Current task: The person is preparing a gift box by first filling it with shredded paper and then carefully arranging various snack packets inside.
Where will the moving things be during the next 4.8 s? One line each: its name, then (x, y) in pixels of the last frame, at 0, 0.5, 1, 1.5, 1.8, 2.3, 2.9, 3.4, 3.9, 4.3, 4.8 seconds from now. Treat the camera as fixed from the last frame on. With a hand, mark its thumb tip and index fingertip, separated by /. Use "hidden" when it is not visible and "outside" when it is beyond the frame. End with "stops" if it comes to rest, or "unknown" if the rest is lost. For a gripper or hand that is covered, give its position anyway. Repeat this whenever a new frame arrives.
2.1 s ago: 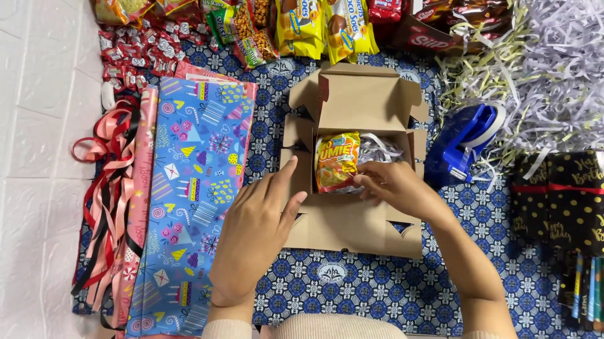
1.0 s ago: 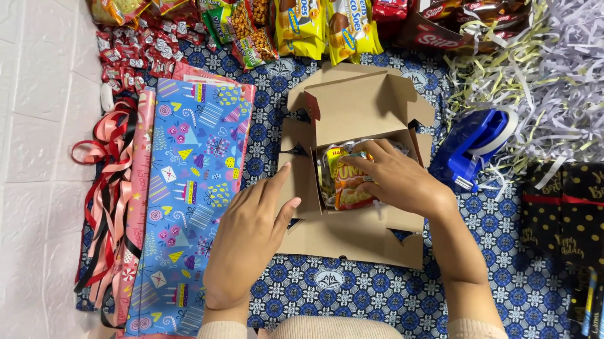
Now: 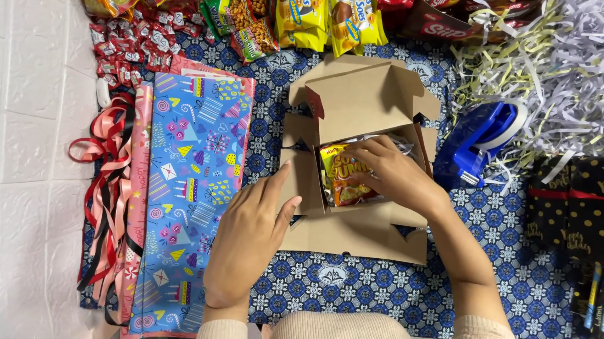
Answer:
yellow noodle snack packet: (348, 173) (340, 177) (335, 176) stops
left hand: (297, 202)/(289, 165) (304, 201)/(296, 165) (313, 178)/(301, 158) (307, 127)/(296, 108) (286, 136)/(287, 118) (307, 146)/(314, 128) (324, 163)/(312, 136) (312, 167)/(306, 135) (323, 163)/(313, 131) (313, 165)/(305, 134) (319, 162)/(310, 133)
right hand: (353, 177)/(343, 155) (346, 184)/(333, 161) (384, 170)/(385, 144) (429, 155)/(444, 122) (437, 148)/(421, 127) (433, 157)/(415, 135) (405, 166)/(408, 141) (411, 163)/(412, 137) (415, 164)/(411, 135) (411, 161)/(414, 132) (411, 161)/(414, 133)

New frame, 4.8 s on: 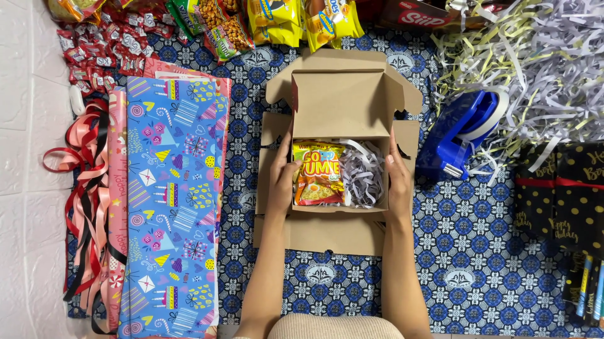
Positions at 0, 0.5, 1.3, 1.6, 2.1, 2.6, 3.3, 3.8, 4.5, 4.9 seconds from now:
left hand: (300, 161)/(290, 131) (298, 161)/(290, 131) (297, 157)/(295, 123) (297, 157)/(295, 123) (302, 158)/(289, 125) (296, 160)/(286, 124) (302, 164)/(290, 133) (290, 160)/(281, 123) (296, 168)/(292, 133) (300, 174)/(292, 133)

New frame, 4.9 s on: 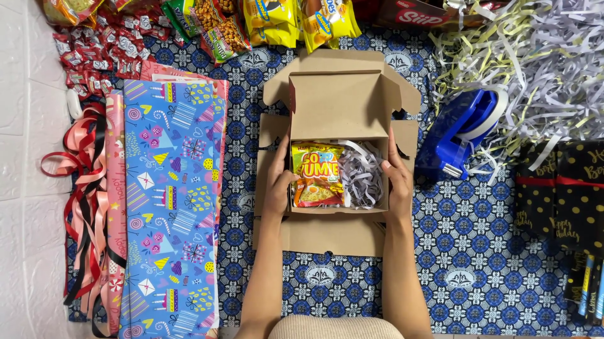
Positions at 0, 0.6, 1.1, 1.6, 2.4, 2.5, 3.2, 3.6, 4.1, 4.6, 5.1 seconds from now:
green nut snack packet: (183, 17) (183, 17) (183, 17) (183, 17) (183, 17) (183, 17) (184, 14) outside (371, 154) (359, 166) (359, 168)
left hand: (298, 176)/(289, 135) (300, 170)/(289, 134) (297, 167)/(288, 133) (302, 167)/(291, 132) (298, 161)/(289, 132) (298, 161)/(290, 132) (291, 155)/(293, 129) (293, 156)/(294, 133) (296, 154)/(289, 133) (298, 156)/(288, 133) (280, 158)/(256, 126)
right hand: (386, 164)/(392, 128) (387, 164)/(393, 128) (387, 164)/(393, 129) (386, 165)/(392, 130) (436, 149)/(428, 126) (387, 135)/(371, 119) (202, 16)/outside outside (369, 160)/(381, 136) (357, 170)/(368, 153) (360, 171)/(365, 159)

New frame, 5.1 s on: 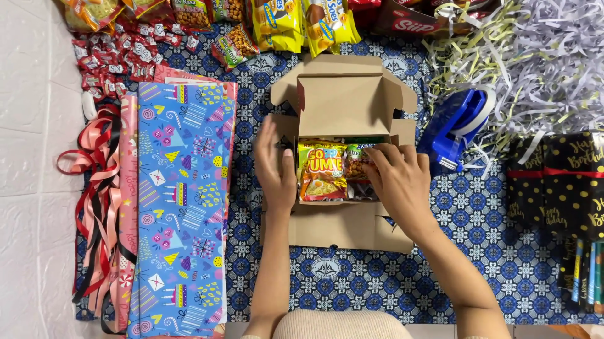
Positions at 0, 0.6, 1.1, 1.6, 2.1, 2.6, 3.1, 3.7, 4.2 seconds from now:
left hand: (291, 149)/(269, 121) outside outside (281, 140)/(277, 123) (283, 130)/(291, 115) (299, 138)/(294, 113) (300, 145)/(295, 116) stops

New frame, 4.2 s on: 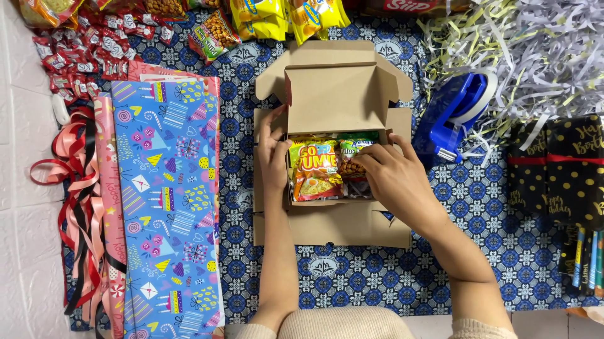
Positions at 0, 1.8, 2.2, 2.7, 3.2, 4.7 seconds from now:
red Biskuat biscuit packet: hidden outside (379, 142) (369, 178) (360, 183) (356, 181)
right hand: (368, 167)/(356, 160) outside (366, 143)/(383, 114) (375, 172)/(376, 165) (362, 171)/(368, 164) (366, 170)/(360, 157)

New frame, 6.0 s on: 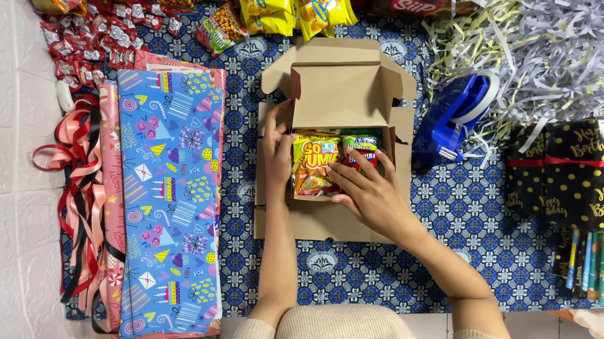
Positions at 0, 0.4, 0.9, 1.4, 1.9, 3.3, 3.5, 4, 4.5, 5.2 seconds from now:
open brown cardboard box: (341, 133) (340, 133) (340, 134) (324, 134) (330, 128) (329, 127) (330, 125) (327, 128) (333, 138) (338, 132)
red Biskuat biscuit packet: (362, 165) (364, 164) (352, 167) (340, 170) stops
small bunch of red wrapped candies: hidden hidden hidden hidden hidden (155, 32) (158, 32) outside (245, 102) (327, 151)
left hand: (291, 132)/(284, 100) (291, 131)/(283, 100) (295, 131)/(286, 96) (259, 115)/(264, 99) (275, 118)/(278, 115) (267, 117)/(260, 94) (271, 118)/(271, 115) (259, 111)/(267, 105) (267, 117)/(269, 102) (275, 118)/(273, 100)
right hand: (330, 201)/(329, 172) (324, 199)/(316, 171) (310, 164)/(299, 146) (171, 15)/outside (157, 28)/outside (160, 37)/(148, 20) (175, 34)/(153, 24) outside (231, 107)/(214, 102) (317, 154)/(308, 145)

